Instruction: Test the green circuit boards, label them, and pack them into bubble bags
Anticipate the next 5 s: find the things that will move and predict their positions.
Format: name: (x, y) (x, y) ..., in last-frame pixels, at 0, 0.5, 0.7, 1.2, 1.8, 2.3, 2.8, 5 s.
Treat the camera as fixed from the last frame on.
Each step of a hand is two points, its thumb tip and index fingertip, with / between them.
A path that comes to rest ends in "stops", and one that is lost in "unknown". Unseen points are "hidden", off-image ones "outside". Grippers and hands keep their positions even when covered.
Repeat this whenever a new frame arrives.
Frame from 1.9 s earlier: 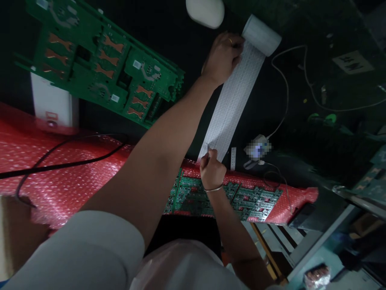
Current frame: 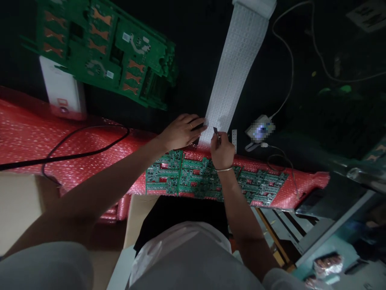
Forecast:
white label roll with unrolled strip: (235, 66) (235, 64) (235, 63) (235, 62) (234, 63) (233, 64) (234, 63) (227, 76)
small metal blade: (216, 132) (210, 132) (210, 131) (210, 132) (210, 134) (209, 136) (209, 137) (242, 36)
left hand: (199, 134)/(208, 129) (195, 133)/(209, 131) (195, 133)/(208, 130) (196, 132)/(207, 130) (196, 132)/(207, 129) (195, 132)/(207, 130) (195, 133)/(207, 130) (224, 53)/(233, 41)
right hand: (215, 135)/(216, 135) (210, 134)/(211, 132) (210, 134)/(211, 132) (209, 135)/(210, 133) (209, 137)/(212, 132) (208, 136)/(211, 131) (208, 138)/(210, 133) (241, 43)/(238, 41)

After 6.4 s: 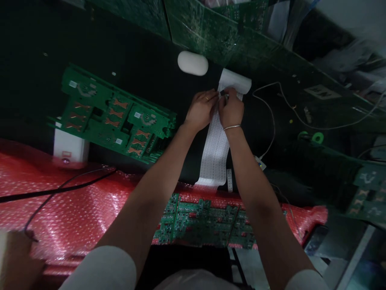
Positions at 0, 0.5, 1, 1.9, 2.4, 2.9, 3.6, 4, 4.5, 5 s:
white label roll with unrolled strip: (218, 127) (216, 128) (215, 131) (213, 133) (212, 132) (211, 133) (225, 111) (226, 112) (225, 114) (225, 116)
small metal blade: (223, 94) (220, 96) (221, 99) (220, 106) (218, 110) (217, 114) (216, 122) (215, 126) (213, 132) (212, 138)
right hand: (224, 97)/(223, 93) (221, 98)/(220, 97) (220, 101)/(220, 97) (220, 109)/(219, 105) (219, 114)/(218, 109) (218, 118)/(218, 114) (216, 125)/(217, 120) (215, 129)/(216, 124) (213, 135)/(214, 131) (212, 141)/(212, 136)

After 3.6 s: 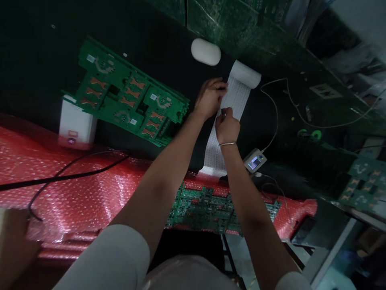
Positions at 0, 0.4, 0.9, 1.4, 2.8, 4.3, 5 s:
white label roll with unrolled strip: (232, 103) (233, 104) (232, 106) (232, 107) (231, 110) (230, 117) (233, 114)
small metal blade: (223, 113) (222, 117) (220, 123) (218, 128) (214, 140) (239, 122) (259, 70)
left hand: (225, 93)/(231, 95) (223, 93)/(232, 95) (226, 94)/(233, 94) (225, 96)/(234, 96) (225, 96)/(234, 97) (233, 104)/(239, 82) (238, 90)/(257, 80)
right hand: (223, 116)/(223, 112) (222, 119)/(222, 115) (220, 126)/(220, 122) (218, 131)/(218, 127) (213, 145)/(213, 139) (238, 126)/(235, 122) (256, 77)/(250, 75)

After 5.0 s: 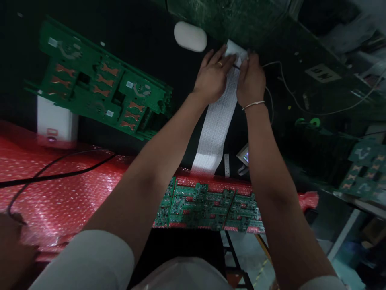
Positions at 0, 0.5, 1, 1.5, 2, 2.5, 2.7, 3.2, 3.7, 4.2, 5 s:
white label roll with unrolled strip: (223, 105) (222, 106) (221, 103) (220, 107) (219, 112) (220, 117) (220, 114) (220, 112) stops
small metal blade: (248, 54) (261, 60) (243, 81) (228, 98) (237, 93) (243, 99) (224, 123) (209, 131) (208, 130) (207, 132) (205, 141)
left hand: (227, 78)/(246, 65) (225, 63)/(228, 48) (223, 62)/(227, 39) unknown
right hand: (245, 62)/(239, 61) (258, 63)/(247, 69) unknown

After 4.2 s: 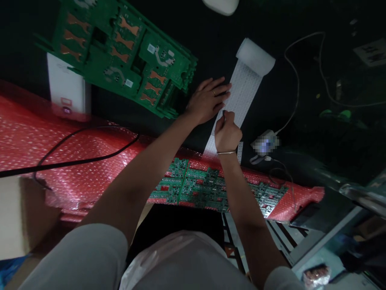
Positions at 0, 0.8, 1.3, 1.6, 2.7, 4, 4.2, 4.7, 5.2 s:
small metal blade: (224, 115) (221, 125) (219, 129) (218, 130) (230, 122) (219, 131) (218, 131) (216, 135) (215, 139)
left hand: (223, 105)/(234, 97) (223, 105)/(235, 97) (223, 105)/(235, 96) (223, 105)/(236, 96) (219, 126)/(223, 101) stops
right hand: (223, 118)/(225, 114) (220, 127)/(222, 123) (218, 133)/(220, 128) (217, 133)/(219, 129) (221, 125)/(231, 123) (217, 134)/(219, 127) (217, 134)/(218, 128) (215, 138)/(217, 132) (214, 142)/(216, 136)

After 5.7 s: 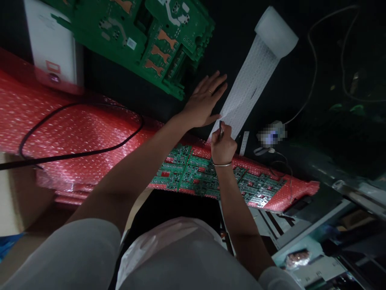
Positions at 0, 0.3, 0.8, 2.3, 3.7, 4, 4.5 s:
small metal blade: (220, 126) (219, 129) (217, 133) (217, 135) (241, 110) stops
left hand: (221, 118)/(233, 87) (220, 117)/(233, 86) (219, 117)/(234, 87) (216, 125)/(233, 89) (213, 129)/(217, 128) stops
right hand: (220, 130)/(221, 125) (218, 132)/(219, 127) (216, 137)/(218, 131) (217, 139)/(218, 133) (239, 118)/(241, 110) stops

